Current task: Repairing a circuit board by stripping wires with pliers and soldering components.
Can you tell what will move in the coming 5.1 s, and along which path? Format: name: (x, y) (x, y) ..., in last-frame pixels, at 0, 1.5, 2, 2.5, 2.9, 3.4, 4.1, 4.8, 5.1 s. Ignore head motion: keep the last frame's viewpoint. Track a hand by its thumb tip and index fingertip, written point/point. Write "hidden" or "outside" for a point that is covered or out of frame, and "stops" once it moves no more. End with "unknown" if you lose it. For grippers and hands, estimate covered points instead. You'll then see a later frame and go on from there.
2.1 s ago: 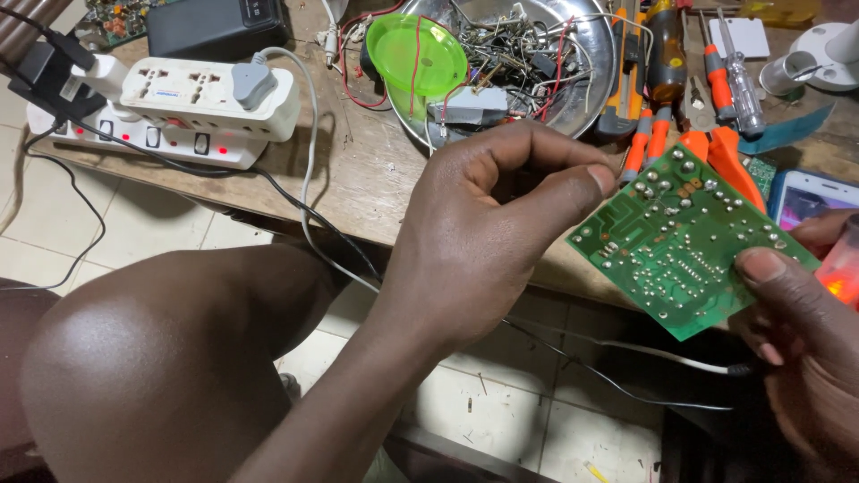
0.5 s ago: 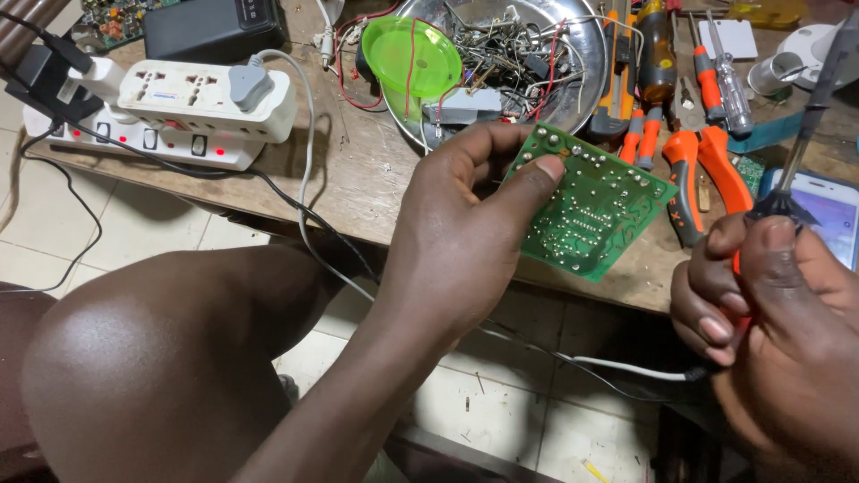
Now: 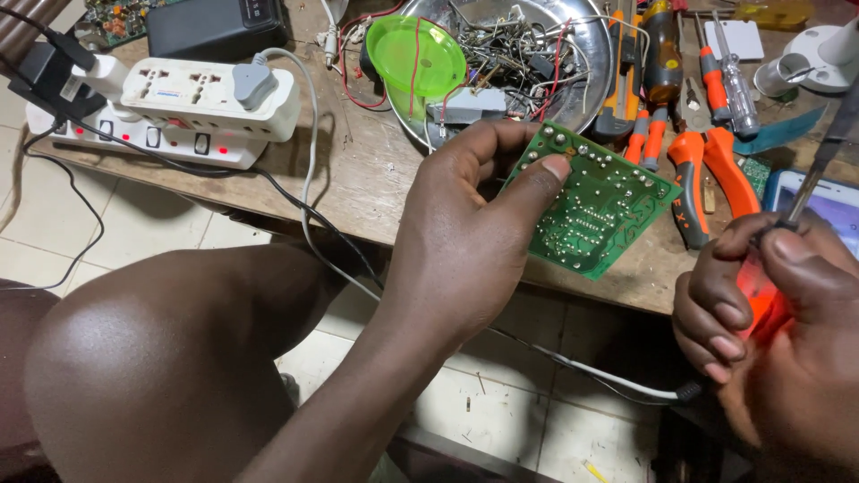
green circuit board: (589, 200) (578, 196) (572, 191) (571, 189) (577, 192) (575, 194) (530, 161) (540, 163) (540, 165)
soldering iron with glowing translucent handle: (778, 236) (718, 215) (709, 206) (711, 206) (698, 213) (694, 215) (654, 264) (638, 263) (632, 268)
left hand: (557, 160)/(564, 149) (549, 159)/(558, 141) (547, 156)/(557, 135) (544, 153)/(549, 135) (548, 158)/(554, 133) (554, 169)/(572, 132) (510, 134)/(514, 99) (517, 136)/(524, 101) (512, 142)/(513, 101)
right hand: (773, 247)/(731, 253) (709, 285)/(699, 176) (698, 259)/(704, 185) (687, 255)/(724, 196) (678, 253)/(699, 204) (679, 250)/(694, 201) (651, 284)/(637, 263) (634, 281)/(625, 278) (624, 288)/(613, 302)

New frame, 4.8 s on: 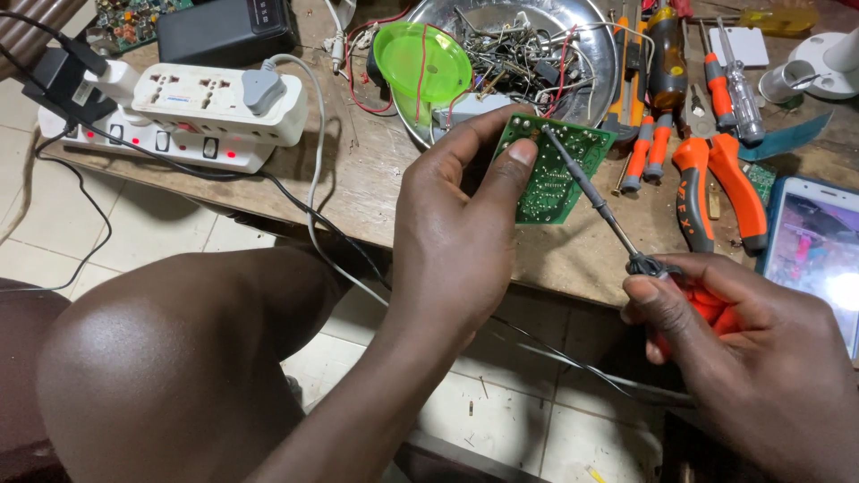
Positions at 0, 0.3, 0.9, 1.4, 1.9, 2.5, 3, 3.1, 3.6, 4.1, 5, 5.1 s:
green circuit board: (548, 169) (547, 171) (539, 166) (537, 164) (542, 160) (547, 161) (547, 163) (547, 163) (542, 159) (536, 159) stops
soldering iron with glowing translucent handle: (644, 268) (638, 273) (623, 282) (618, 282) (618, 281) (632, 273) (628, 276) (629, 275) (625, 283) (612, 281) stops
left hand: (525, 142)/(532, 108) (520, 148)/(521, 108) (516, 151)/(519, 105) (514, 151)/(519, 102) (514, 147)/(523, 98) (511, 134)/(510, 95) (513, 138)/(524, 102) (512, 137)/(525, 101) (515, 142)/(529, 95) (507, 142)/(524, 97) stops
right hand: (641, 286)/(631, 283) (630, 293)/(619, 307) (618, 300)/(612, 325) (609, 301)/(598, 330) (608, 294)/(593, 327) (626, 290)/(607, 323) (620, 292)/(606, 326) (622, 293)/(606, 327) (621, 296)/(600, 342) (609, 299)/(598, 307) (605, 296)/(608, 292) (605, 301)/(603, 308)

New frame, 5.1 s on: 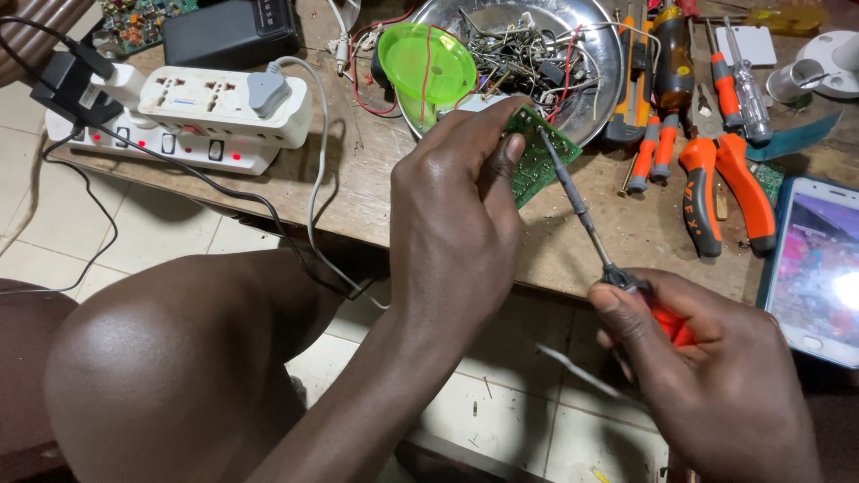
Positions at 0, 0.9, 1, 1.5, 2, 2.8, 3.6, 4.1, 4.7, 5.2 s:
green circuit board: (534, 156) (533, 154) (531, 155) (549, 174) (549, 174) (542, 175) (540, 174) (538, 176) (575, 236) (577, 242)
soldering iron with glowing translucent handle: (617, 278) (613, 281) (611, 281) (642, 288) (642, 291) (644, 292) (643, 291) (645, 290) (680, 268) (681, 267)
left hand: (505, 145)/(527, 100) (501, 160)/(529, 102) (500, 158)/(529, 105) (515, 142)/(531, 116) (521, 145)/(541, 112) (516, 151)/(547, 114) (507, 162)/(548, 121) (506, 164)/(543, 121) (543, 197)/(555, 186) (538, 216)/(536, 195)
right hand: (608, 301)/(606, 308) (605, 275)/(598, 286) (603, 279)/(587, 292) (650, 300)/(605, 322) (649, 302)/(604, 324) (636, 306)/(618, 332) (633, 306)/(630, 341) (632, 308)/(638, 345) (672, 278)/(658, 309) (673, 278)/(657, 298)

